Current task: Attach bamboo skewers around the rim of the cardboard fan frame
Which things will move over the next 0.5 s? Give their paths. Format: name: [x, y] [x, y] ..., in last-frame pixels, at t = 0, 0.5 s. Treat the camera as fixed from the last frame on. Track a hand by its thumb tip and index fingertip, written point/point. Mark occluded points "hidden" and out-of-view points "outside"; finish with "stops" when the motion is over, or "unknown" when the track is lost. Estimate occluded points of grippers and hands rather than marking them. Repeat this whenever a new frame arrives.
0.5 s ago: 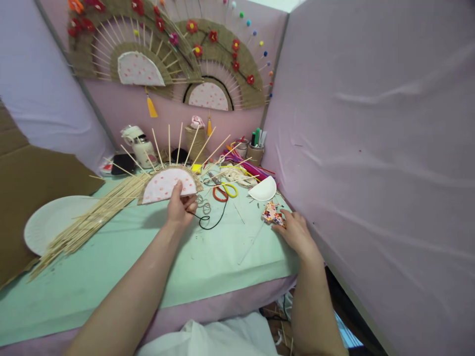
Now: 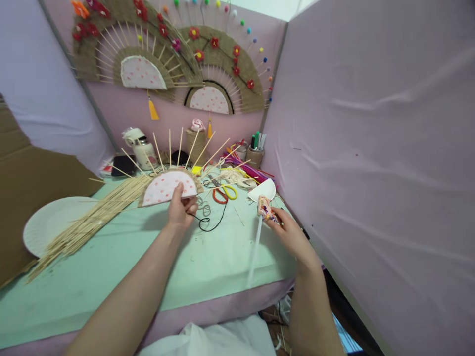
right hand: [268, 218]/[267, 208] [264, 216]/[252, 217]

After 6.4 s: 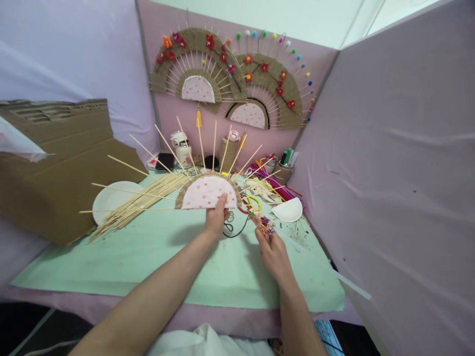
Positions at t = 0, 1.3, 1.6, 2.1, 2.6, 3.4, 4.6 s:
floral hot glue gun: [264, 225] [295, 238] stops
left hand: [227, 194]/[222, 202] [218, 187]/[212, 198] [223, 191]/[216, 201] [224, 191]/[218, 202] [224, 191]/[218, 202] [223, 191]/[218, 202] [227, 192]/[228, 197]
right hand: [261, 230]/[260, 234] [245, 206]/[242, 211] [253, 200]/[249, 204] [246, 204]/[242, 208] [244, 206]/[242, 212] [244, 206]/[242, 211] [247, 202]/[243, 210]

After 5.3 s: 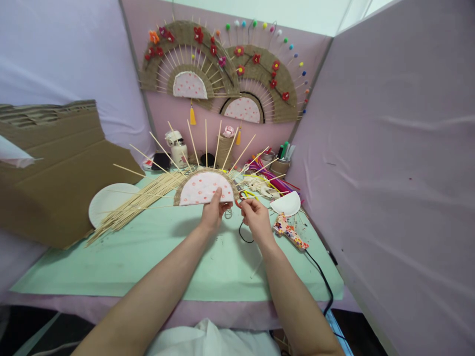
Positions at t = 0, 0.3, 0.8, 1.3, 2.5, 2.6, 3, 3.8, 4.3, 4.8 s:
cardboard fan frame with skewers: [206, 187] [208, 187] [211, 189] [215, 191] [221, 193] stops
left hand: [221, 188]/[224, 191] [223, 188]/[226, 191] [222, 187]/[229, 193] [224, 190]/[234, 194] [229, 193]/[239, 196] stops
right hand: [242, 202]/[241, 207] [242, 202]/[241, 205] [243, 205]/[244, 200] [246, 205]/[248, 197] [246, 204]/[246, 203] [246, 204]/[246, 203] [246, 205]/[244, 204] [248, 209]/[246, 199] [250, 204]/[256, 194] [248, 207]/[254, 194]

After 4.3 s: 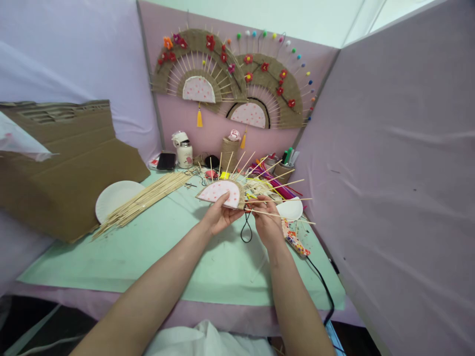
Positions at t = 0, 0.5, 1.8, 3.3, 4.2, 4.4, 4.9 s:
cardboard fan frame with skewers: [222, 193] [224, 194] [220, 191] [188, 178] [216, 196] [211, 192] [199, 187]
thin black cord: [246, 225] [247, 226] [247, 225] [251, 203] [248, 221] [251, 221] [234, 213]
left hand: [230, 194]/[239, 196] [232, 195]/[240, 197] [226, 192]/[238, 194] [199, 182]/[207, 185] [221, 197]/[236, 208] [217, 192]/[231, 200] [213, 185]/[221, 188]
right hand: [254, 207]/[260, 198] [252, 210]/[258, 198] [247, 207]/[247, 210] [276, 202]/[280, 201] [256, 192]/[255, 196] [261, 194]/[261, 195] [237, 203]/[237, 204]

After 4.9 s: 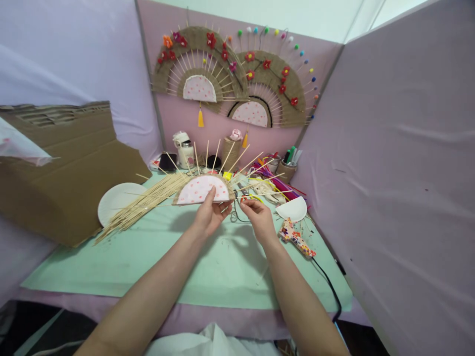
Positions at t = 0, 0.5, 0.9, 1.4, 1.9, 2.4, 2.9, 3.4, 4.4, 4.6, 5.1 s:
cardboard fan frame with skewers: [203, 189] [204, 194] [205, 196] [206, 196] [205, 196] [207, 195] stops
left hand: [217, 187]/[224, 189] [220, 192]/[224, 194] [222, 194]/[225, 195] [225, 197]/[225, 194] [222, 196]/[223, 196] [222, 195]/[225, 195] [224, 196]/[229, 198] [224, 196]/[228, 197] [231, 201]/[230, 196] stops
right hand: [241, 205]/[241, 205] [240, 204]/[240, 204] [240, 203]/[239, 204] [240, 206]/[240, 208] [242, 206]/[246, 200] [247, 207]/[250, 197] [248, 211]/[251, 197] [247, 209]/[252, 197] [248, 206]/[243, 200] [248, 207]/[243, 202] [246, 209]/[241, 206]

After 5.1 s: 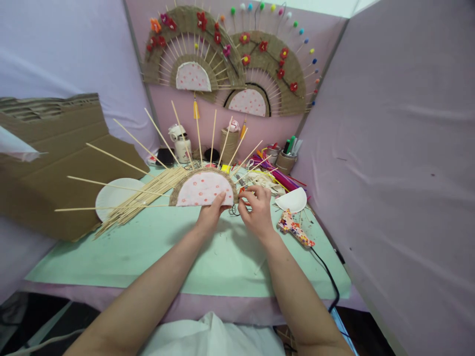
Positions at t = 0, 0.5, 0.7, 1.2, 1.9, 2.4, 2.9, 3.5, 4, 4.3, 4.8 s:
cardboard fan frame with skewers: [204, 188] [202, 188] [203, 189] [200, 189] [202, 190] [197, 190] [201, 190] [201, 191] [213, 189] [217, 192] [217, 193]
left hand: [225, 192]/[223, 189] [223, 192]/[220, 187] [224, 194]/[222, 188] [221, 192]/[220, 188] [222, 193]/[221, 189] [214, 188]/[218, 186] [218, 189]/[221, 186] [218, 189]/[223, 188] [223, 191]/[232, 194] [226, 195]/[237, 199] [226, 196]/[238, 200]

